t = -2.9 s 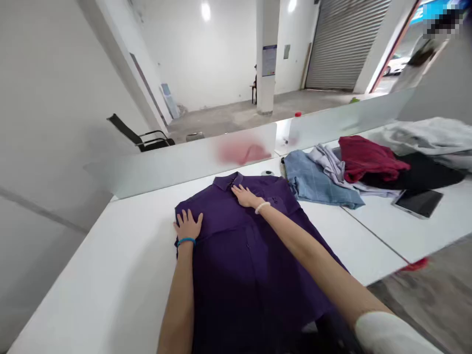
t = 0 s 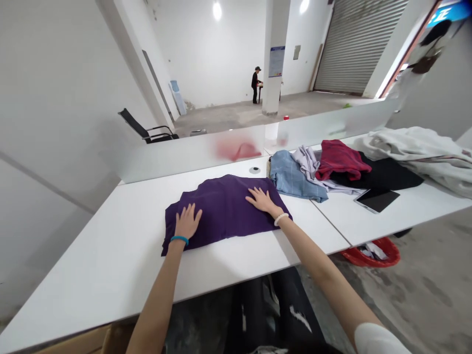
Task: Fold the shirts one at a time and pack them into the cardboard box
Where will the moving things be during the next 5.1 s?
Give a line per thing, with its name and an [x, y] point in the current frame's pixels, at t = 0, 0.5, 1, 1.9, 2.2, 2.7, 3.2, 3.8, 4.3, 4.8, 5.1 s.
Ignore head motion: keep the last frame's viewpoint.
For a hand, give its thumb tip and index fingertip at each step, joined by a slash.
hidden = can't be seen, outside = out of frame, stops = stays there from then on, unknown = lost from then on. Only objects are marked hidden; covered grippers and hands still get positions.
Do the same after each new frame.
dark purple shirt: [225, 209] [221, 217] [224, 219] [222, 220] [222, 221] [223, 221] [224, 224] [223, 235] [217, 236] [232, 244] [237, 243]
left hand: [197, 207]/[192, 202] [188, 235]/[176, 228] [172, 232]/[170, 237] [181, 210]/[177, 207] [168, 211]/[163, 207] [186, 210]/[177, 205] [220, 237]/[214, 224] [231, 272]/[224, 250] [292, 253]/[293, 241] [307, 294]/[309, 273] [244, 226]/[241, 214]
right hand: [246, 196]/[249, 189] [251, 211]/[250, 201] [271, 191]/[272, 188] [267, 187]/[271, 187] [265, 185]/[266, 186] [263, 184]/[263, 179] [244, 204]/[247, 194] [284, 250]/[283, 234] [321, 289]/[311, 284] [304, 282]/[288, 270] [310, 277]/[301, 264]

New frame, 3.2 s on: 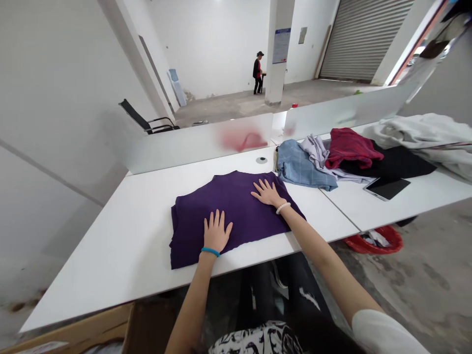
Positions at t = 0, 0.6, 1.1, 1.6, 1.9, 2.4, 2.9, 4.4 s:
dark purple shirt: [233, 212] [234, 222] [228, 223] [244, 230] [248, 230] [244, 229] [219, 217] [216, 238]
left hand: [230, 224]/[224, 212] [243, 256]/[235, 235] [303, 238]/[303, 227] [319, 275]/[320, 257] [254, 213]/[250, 202] [242, 209]/[239, 202] [165, 226]/[186, 217] [218, 205]/[215, 195]
right hand: [252, 193]/[255, 184] [294, 236]/[292, 221] [332, 270]/[321, 266] [314, 265]/[298, 254] [321, 260]/[310, 248] [313, 250]/[303, 241] [203, 223]/[203, 207] [243, 283]/[225, 269]

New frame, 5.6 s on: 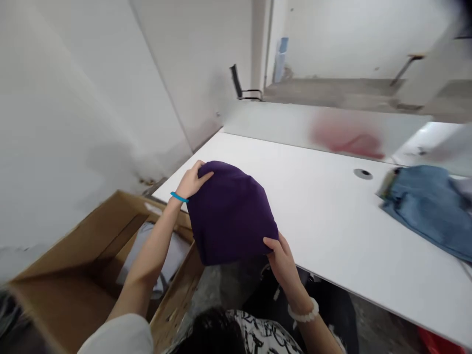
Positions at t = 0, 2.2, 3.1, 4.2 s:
dark purple shirt: [230, 214] hidden [157, 259] hidden
right hand: [263, 237]/[258, 228] [178, 261]/[181, 267] [178, 258]/[182, 264] [418, 274]/[409, 256]

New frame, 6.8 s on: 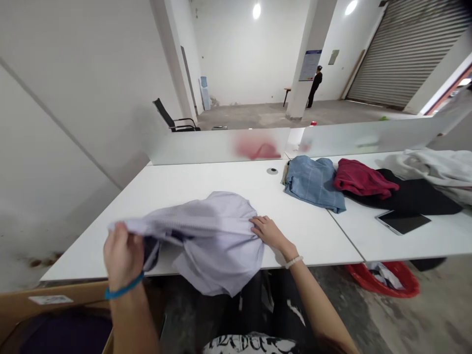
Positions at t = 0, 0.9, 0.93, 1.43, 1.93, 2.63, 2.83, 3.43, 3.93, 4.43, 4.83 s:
lavender striped shirt: [210, 236] [263, 213] [262, 213] [258, 216] [256, 220] [241, 206] [256, 199] [260, 227] [260, 229] [262, 232] [262, 246]
left hand: [127, 220]/[139, 217] [241, 222]/[245, 215] [242, 222]/[245, 216] [235, 218]/[235, 214] unknown
right hand: [253, 230]/[249, 222] [302, 194]/[302, 187] [302, 194]/[302, 187] [294, 195]/[292, 192] [286, 200]/[278, 192] [292, 142]/[283, 141] [290, 140]/[293, 130] [277, 240]/[277, 228] [280, 242]/[280, 229] [276, 242]/[275, 239] [282, 251]/[269, 233]

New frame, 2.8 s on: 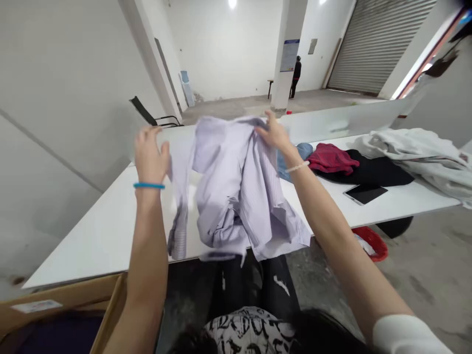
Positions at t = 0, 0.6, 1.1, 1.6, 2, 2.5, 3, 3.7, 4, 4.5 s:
lavender striped shirt: [235, 187] [242, 213] [241, 214] [241, 216] [236, 225] [240, 228] [243, 223] [244, 219] [243, 220] [238, 223]
left hand: [170, 147]/[163, 134] [236, 252]/[235, 236] [223, 242]/[219, 227] [211, 228]/[214, 220] [205, 198]/[214, 197] [225, 183]/[233, 186] [210, 219]/[220, 219] [226, 201]/[222, 199] [225, 190]/[223, 185] [233, 170]/[232, 170]
right hand: [258, 128]/[260, 118] [256, 223]/[257, 212] [259, 224]/[260, 213] [252, 223]/[252, 220] [252, 227]/[240, 213] [234, 208]/[234, 216] [245, 185]/[245, 183] [250, 175]/[253, 175] [253, 175]/[255, 175] [229, 179]/[234, 167]

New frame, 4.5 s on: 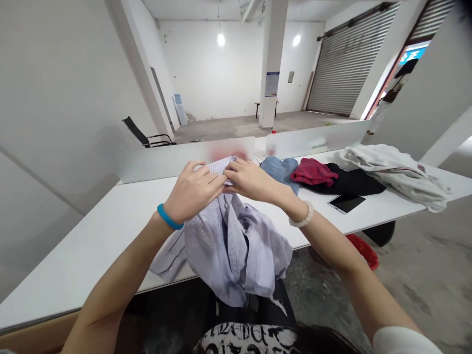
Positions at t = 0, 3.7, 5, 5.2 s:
lavender striped shirt: [230, 236] [183, 240] [215, 217] [219, 221]
left hand: [224, 185]/[223, 185] [146, 293]/[156, 299] [207, 250]/[213, 240] [224, 265]/[230, 252]
right hand: [221, 193]/[225, 183] [207, 235]/[207, 222] [231, 227]/[219, 232] [248, 230]/[241, 227]

